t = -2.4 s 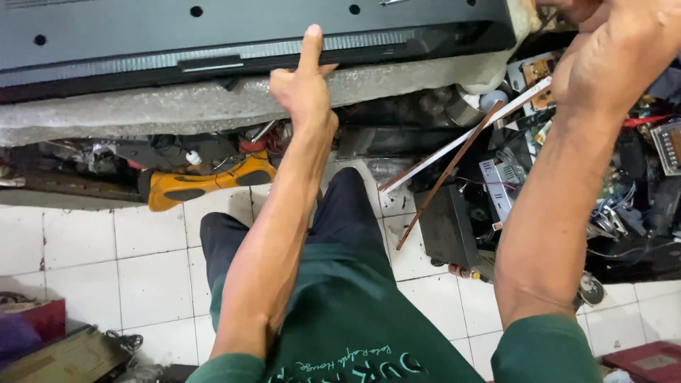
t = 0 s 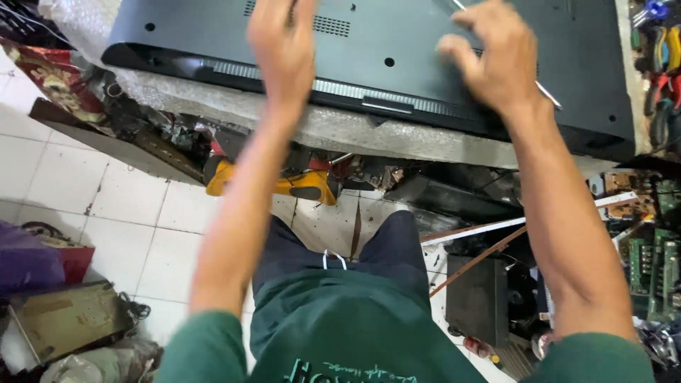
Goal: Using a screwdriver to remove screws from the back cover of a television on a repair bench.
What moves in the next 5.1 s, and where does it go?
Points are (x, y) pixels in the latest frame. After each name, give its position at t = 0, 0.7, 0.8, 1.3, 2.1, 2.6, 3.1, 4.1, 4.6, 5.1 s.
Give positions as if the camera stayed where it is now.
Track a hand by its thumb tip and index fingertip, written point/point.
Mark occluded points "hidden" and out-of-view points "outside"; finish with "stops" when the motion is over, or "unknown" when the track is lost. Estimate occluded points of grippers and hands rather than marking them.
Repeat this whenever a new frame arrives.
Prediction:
right hand: (438, 52)/(453, 24) (426, 127)/(422, 72) (426, 126)/(421, 73) (428, 123)/(420, 74) (417, 120)/(411, 69) (411, 117)/(411, 68) (412, 117)/(410, 67) (354, 107)/(333, 59) (307, 101)/(292, 47) (300, 94)/(280, 55)

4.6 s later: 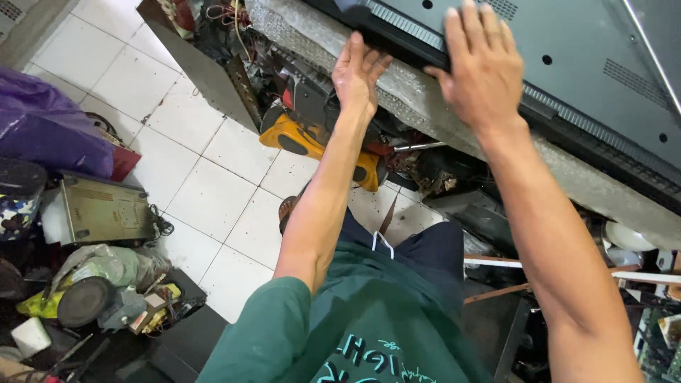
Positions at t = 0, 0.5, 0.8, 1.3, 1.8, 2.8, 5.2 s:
left hand: (357, 39)/(360, 32) (354, 35)/(358, 29) (358, 38)/(358, 35) (366, 45)/(369, 40) (489, 121)/(478, 104) (551, 141)/(537, 138) (584, 181)/(588, 161)
right hand: (434, 72)/(454, 9) (430, 62)/(439, 13) (441, 62)/(441, 14) (440, 62)/(438, 14) (595, 168)/(637, 119) (648, 185)/outside unknown

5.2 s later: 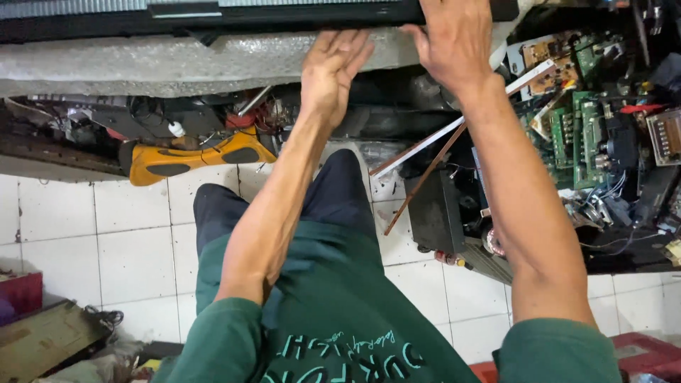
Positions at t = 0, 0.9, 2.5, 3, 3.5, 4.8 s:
flat television with dark gray back cover: (234, 13) (234, 13) (204, 21) (144, 30) (150, 25) (128, 37)
left hand: (350, 50)/(346, 26) (270, 32)/(278, 33) (236, 11)/(256, 12) (239, 3)/(252, 5) (240, 5)/(241, 4) (262, 15)/(268, 13)

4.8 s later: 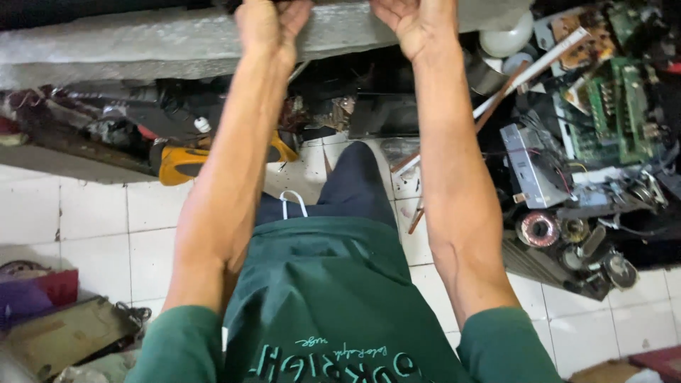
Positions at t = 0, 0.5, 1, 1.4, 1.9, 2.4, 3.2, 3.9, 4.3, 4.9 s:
long screwdriver with red handle: hidden hidden hidden outside outside outside (354, 201) (371, 204) (356, 186) (332, 152)
flat television with dark gray back cover: (149, 6) outside outside outside stops
left hand: outside outside outside outside outside/(196, 0) outside (323, 80)/(328, 75) (329, 57)/(327, 56) (328, 27)/(327, 26) (318, 20)/(324, 9)

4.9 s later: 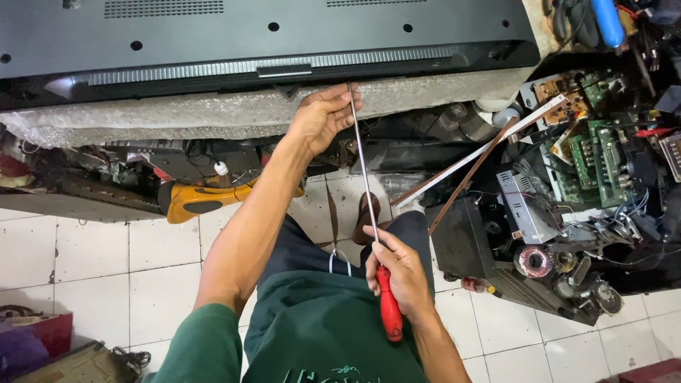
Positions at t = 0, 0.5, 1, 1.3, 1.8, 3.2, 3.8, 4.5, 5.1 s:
left hand: (352, 99)/(356, 89) (349, 95)/(355, 88) (349, 92)/(355, 86) (344, 89)/(350, 88) (344, 83)/(345, 87) (344, 90)/(349, 93) (328, 68)/(335, 69) stops

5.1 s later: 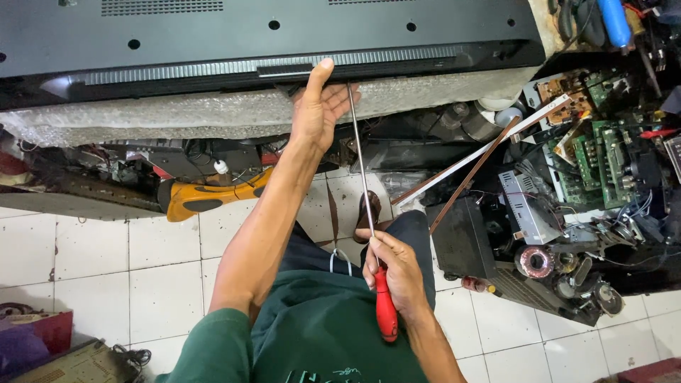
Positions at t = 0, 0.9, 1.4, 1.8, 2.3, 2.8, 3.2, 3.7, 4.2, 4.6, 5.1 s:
long screwdriver with red handle: (368, 213) (370, 213) (379, 228) (379, 227) (379, 232) (383, 229) (385, 229) (389, 232) (384, 236) (391, 235) (388, 225)
left hand: (330, 65)/(338, 68) (331, 65)/(338, 68) (330, 61)/(342, 74) (330, 62)/(339, 74) (331, 63)/(334, 78) (330, 62)/(333, 77) (330, 61)/(336, 77) (329, 59)/(336, 74) (326, 56)/(333, 70) (330, 57)/(343, 68) (341, 53)/(349, 65)
right hand: (372, 242)/(355, 233) (373, 240)/(357, 231) (380, 225)/(368, 231) (378, 212)/(365, 225) (371, 201)/(366, 209) (372, 179)/(364, 193) (369, 166)/(366, 179) (373, 148)/(364, 171) (414, 244)/(398, 210) (410, 300)/(400, 285) (416, 295)/(407, 285)

